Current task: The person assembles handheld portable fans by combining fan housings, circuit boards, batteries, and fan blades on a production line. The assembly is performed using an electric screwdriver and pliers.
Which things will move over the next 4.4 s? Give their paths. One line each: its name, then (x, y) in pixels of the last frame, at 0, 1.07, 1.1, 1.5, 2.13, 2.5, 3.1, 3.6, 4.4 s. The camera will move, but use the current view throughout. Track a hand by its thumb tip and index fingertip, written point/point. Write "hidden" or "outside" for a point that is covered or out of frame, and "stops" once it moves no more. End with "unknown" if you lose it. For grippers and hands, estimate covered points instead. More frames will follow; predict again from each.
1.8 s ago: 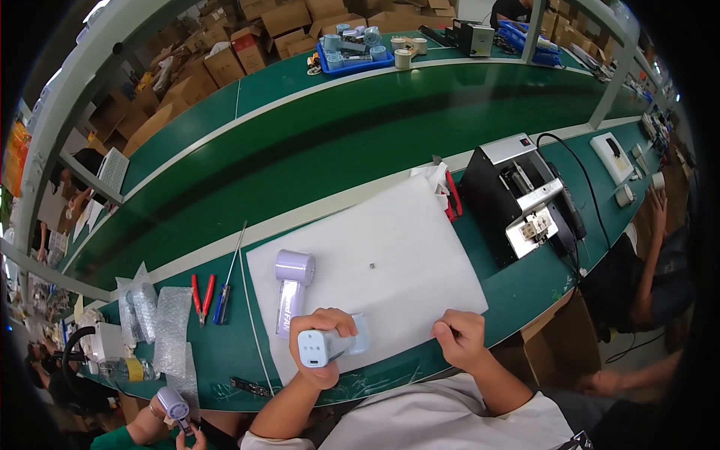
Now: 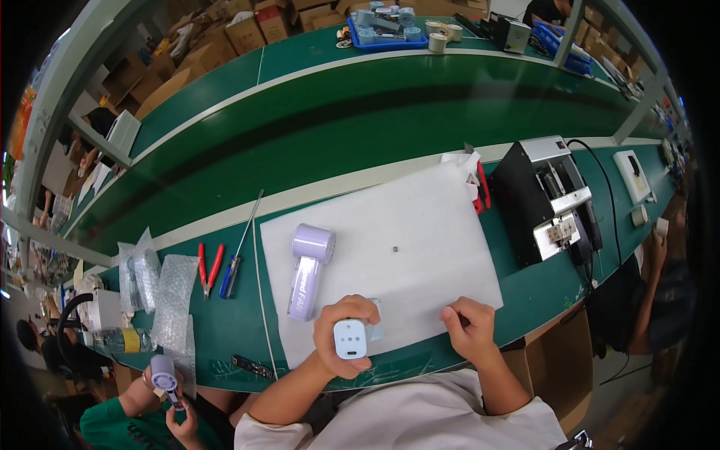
light blue handheld fan: (354, 334) (356, 315) (356, 314) (355, 320) (370, 334) (379, 343) (384, 343) stops
black electric screwdriver: (591, 223) (587, 206) (591, 204) (635, 243) (609, 295) (526, 338) (463, 327) (450, 308) (443, 288)
left hand: (369, 366)/(359, 310) (350, 265)/(367, 268) (349, 265)/(367, 268) (341, 268)/(361, 270) (370, 339)/(378, 301) (396, 352)/(395, 323) (401, 354)/(400, 326) stops
right hand: (443, 309)/(447, 317) (574, 211)/(586, 194) (577, 211)/(590, 193) (633, 232)/(622, 218) (656, 268)/(630, 223) (673, 259)/(639, 187) (629, 270)/(388, 168) (626, 262)/(335, 172) (623, 241)/(299, 155)

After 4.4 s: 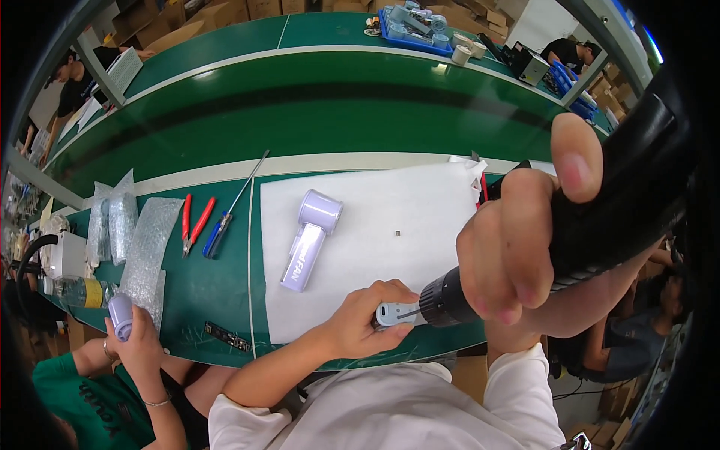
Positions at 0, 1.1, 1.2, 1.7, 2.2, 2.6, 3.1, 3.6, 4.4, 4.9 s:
black electric screwdriver: (574, 225) (598, 228) (598, 231) (590, 237) (581, 240) (588, 236) (599, 241) (607, 241) (591, 239) (580, 248)
right hand: (656, 210)/(574, 105) (664, 222)/(608, 122) (664, 223)/(609, 128) (660, 214)/(605, 139) (653, 194)/(579, 147) (659, 194)/(596, 181) (666, 178)/(615, 132) (671, 192)/(633, 146) (663, 232)/(624, 168) (666, 223)/(604, 173)

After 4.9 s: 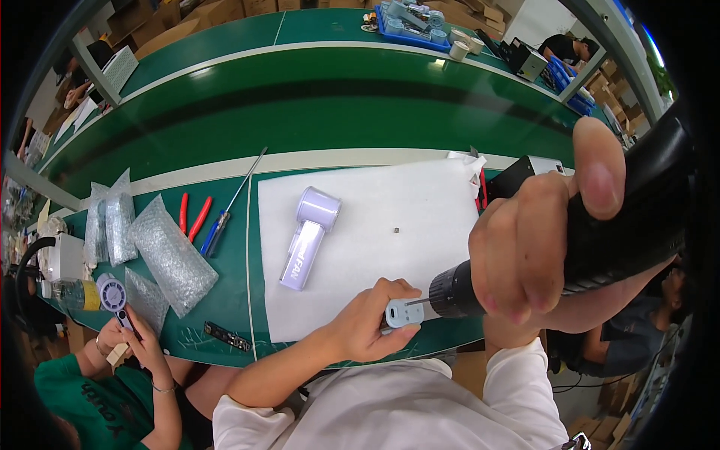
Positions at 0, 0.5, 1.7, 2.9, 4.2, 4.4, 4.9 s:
light blue handheld fan: (403, 314) (404, 313) (397, 305) (366, 310) (365, 309) (371, 309) (374, 307)
black electric screwdriver: (585, 245) (578, 245) (598, 228) (495, 250) (490, 264) stops
left hand: (416, 331)/(412, 296) (416, 328)/(412, 292) (412, 321)/(407, 290) (354, 247)/(368, 247) (349, 247)/(360, 246) (363, 249)/(371, 246) (379, 250)/(384, 245)
right hand: (668, 221)/(609, 171) (670, 242)/(587, 221) (641, 243)/(575, 176) (488, 268)/(505, 238) (402, 300)/(434, 258) (410, 299)/(440, 257) (413, 296)/(438, 252)

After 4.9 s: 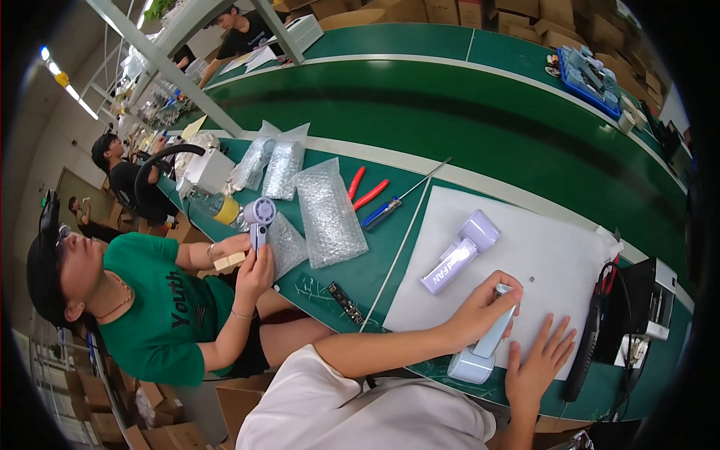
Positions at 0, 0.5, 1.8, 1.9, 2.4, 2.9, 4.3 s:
light blue handheld fan: (486, 340) (479, 339) (498, 314) (500, 316) (498, 342) (499, 352) (497, 348)
small gray sticker pad: hidden hidden hidden hidden (576, 331) (532, 358) (511, 355)
left hand: (517, 292)/(520, 290) (506, 294)/(511, 294) (508, 319)/(506, 288) (509, 327)/(508, 295) (508, 359)/(527, 330) (508, 367)/(529, 341) (509, 369)/(529, 339)
right hand: (516, 347)/(554, 318) (506, 366)/(528, 339) unknown

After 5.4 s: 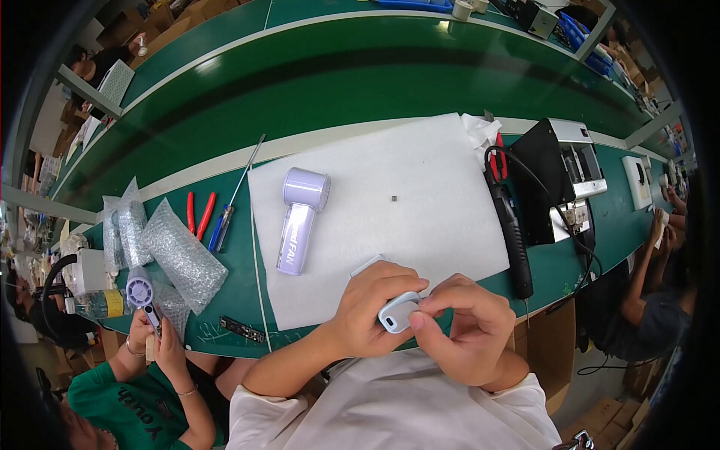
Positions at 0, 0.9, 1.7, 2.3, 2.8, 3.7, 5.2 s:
left hand: (426, 317)/(422, 281) (425, 315)/(424, 282) (422, 318)/(423, 285) (416, 327)/(422, 283) (402, 331)/(423, 286) (395, 317)/(413, 294) (413, 317)/(410, 300)
right hand: (412, 318)/(421, 302) (413, 318)/(423, 302) (411, 319)/(418, 304) (411, 317)/(418, 302) (408, 317)/(416, 305) (436, 315)/(443, 292) (407, 323)/(415, 285)

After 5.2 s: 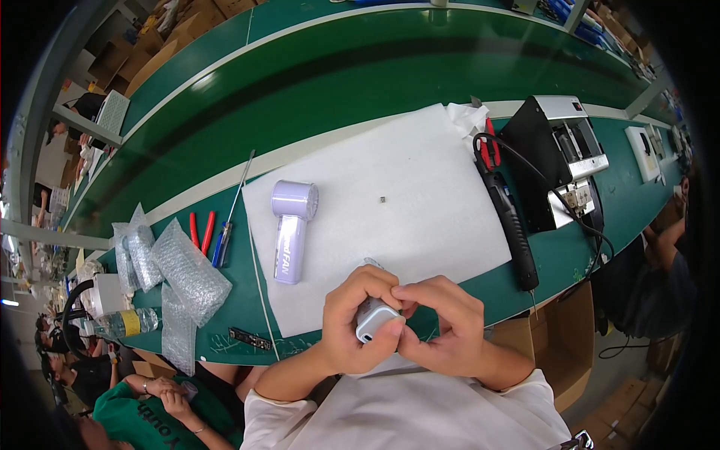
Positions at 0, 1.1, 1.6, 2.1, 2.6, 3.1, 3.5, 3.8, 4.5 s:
light blue handheld fan: (376, 315) (377, 325) (377, 324) (408, 281) (402, 273) (408, 277) (397, 262) (399, 268) (393, 260)
small gray sticker pad: (378, 322) (380, 327) (380, 325) (430, 275) (431, 261) (435, 266) (423, 253) hidden hidden
left hand: (400, 320)/(395, 304) (328, 310)/(399, 296) (331, 306)/(399, 292) (418, 318)/(406, 263) (399, 284)/(401, 247) (397, 288)/(404, 251) (389, 277)/(391, 242) (392, 282)/(394, 245) (389, 276)/(387, 239)
right hand: (396, 326)/(397, 289) (369, 355)/(362, 297) (382, 332)/(356, 305) (399, 319)/(398, 269) (424, 280)/(424, 246) (446, 270)/(445, 243) (456, 254)/(456, 225) (419, 272)/(419, 238) (400, 286)/(416, 229)

